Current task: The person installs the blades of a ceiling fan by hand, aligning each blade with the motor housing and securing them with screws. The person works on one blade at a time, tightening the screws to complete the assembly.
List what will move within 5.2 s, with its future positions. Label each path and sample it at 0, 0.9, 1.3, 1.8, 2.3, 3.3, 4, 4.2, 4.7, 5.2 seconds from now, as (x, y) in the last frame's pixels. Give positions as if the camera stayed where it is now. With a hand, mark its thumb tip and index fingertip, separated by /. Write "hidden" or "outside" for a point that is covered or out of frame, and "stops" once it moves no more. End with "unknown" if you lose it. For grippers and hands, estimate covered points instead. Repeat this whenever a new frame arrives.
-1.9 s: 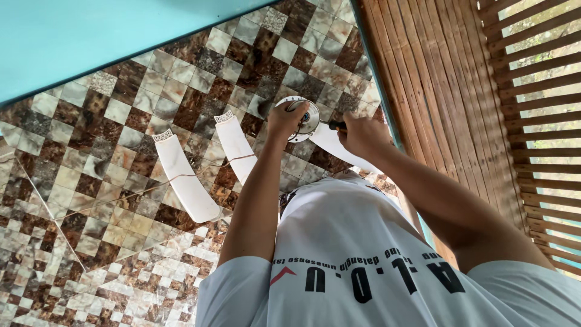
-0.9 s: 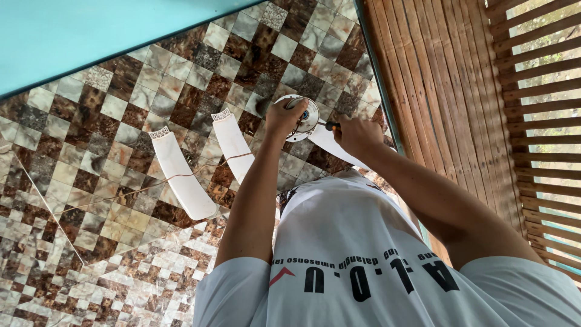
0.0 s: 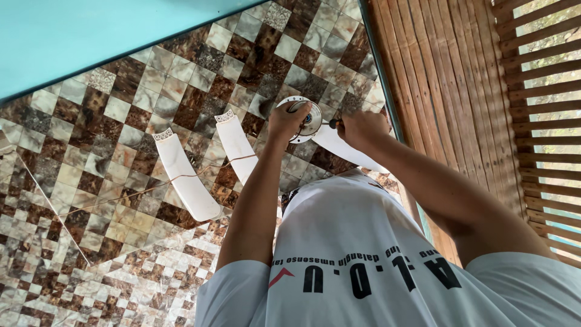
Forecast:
right hand: (339, 126)/(351, 125) (331, 125)/(333, 117) (339, 125)/(337, 115) (335, 134)/(339, 133) (341, 129)/(343, 124) (338, 112)/(341, 113) (343, 139)/(350, 128) (341, 139)/(350, 131) (340, 139)/(347, 130) (338, 137)/(330, 126)

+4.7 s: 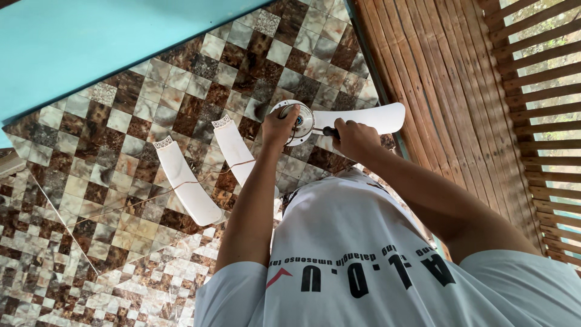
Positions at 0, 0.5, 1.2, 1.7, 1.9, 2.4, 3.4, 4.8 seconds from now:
black-handled screwdriver: (330, 132) (318, 131) (326, 132) (318, 125) (319, 126) (341, 129) (316, 150) (323, 190)
white curved fan blade: (236, 155) (236, 155) (236, 155) (236, 155) (236, 155) (236, 155) (236, 155) (276, 199)
left hand: (299, 107)/(291, 109) (302, 108)/(294, 110) (310, 119)/(305, 118) (297, 106)/(290, 107) (300, 110)/(291, 110) (299, 108)/(291, 110) (261, 204)/(251, 199) (260, 190)/(251, 176)
right hand: (334, 139)/(341, 129) (332, 137)/(324, 126) (331, 138)/(338, 136) (328, 136)/(326, 127) (327, 133)/(329, 130) (344, 135)/(353, 122) (310, 155)/(313, 148) (314, 199)/(320, 183)

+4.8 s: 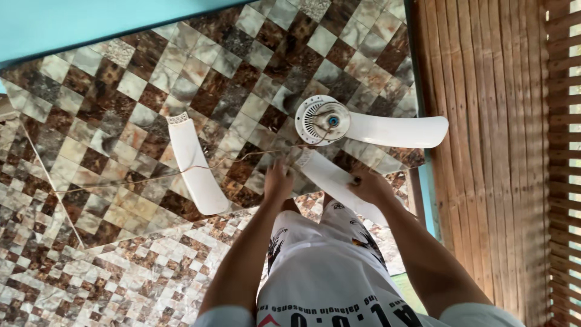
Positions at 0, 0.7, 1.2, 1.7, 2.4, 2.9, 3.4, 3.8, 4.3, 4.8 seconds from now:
white fan motor housing with attached blade: (322, 120) (309, 132) (322, 128) stops
black-handled screwdriver: (355, 181) (386, 176) (379, 177) (351, 190) (344, 174) (345, 174) (346, 170) (347, 170) (347, 170) (351, 174)
white curved fan blade: (338, 184) (371, 178) (365, 182) (342, 192) (348, 192) stops
left hand: (290, 173)/(282, 158) (317, 145)/(299, 126) (317, 140)/(304, 126) (317, 162)/(313, 162) (320, 160)/(317, 163) (289, 148)/(285, 133) (285, 155)/(281, 143) (283, 155)/(273, 141) (305, 164)/(301, 162) (325, 171)/(323, 170)
right hand: (345, 188)/(352, 173) (375, 179)/(382, 170) (369, 181)/(375, 173) (343, 190)/(350, 189) (340, 174)/(337, 150) (342, 174)/(340, 151) (343, 169)/(340, 150) (342, 170)/(339, 149) (342, 170)/(341, 146) (342, 177)/(342, 168)

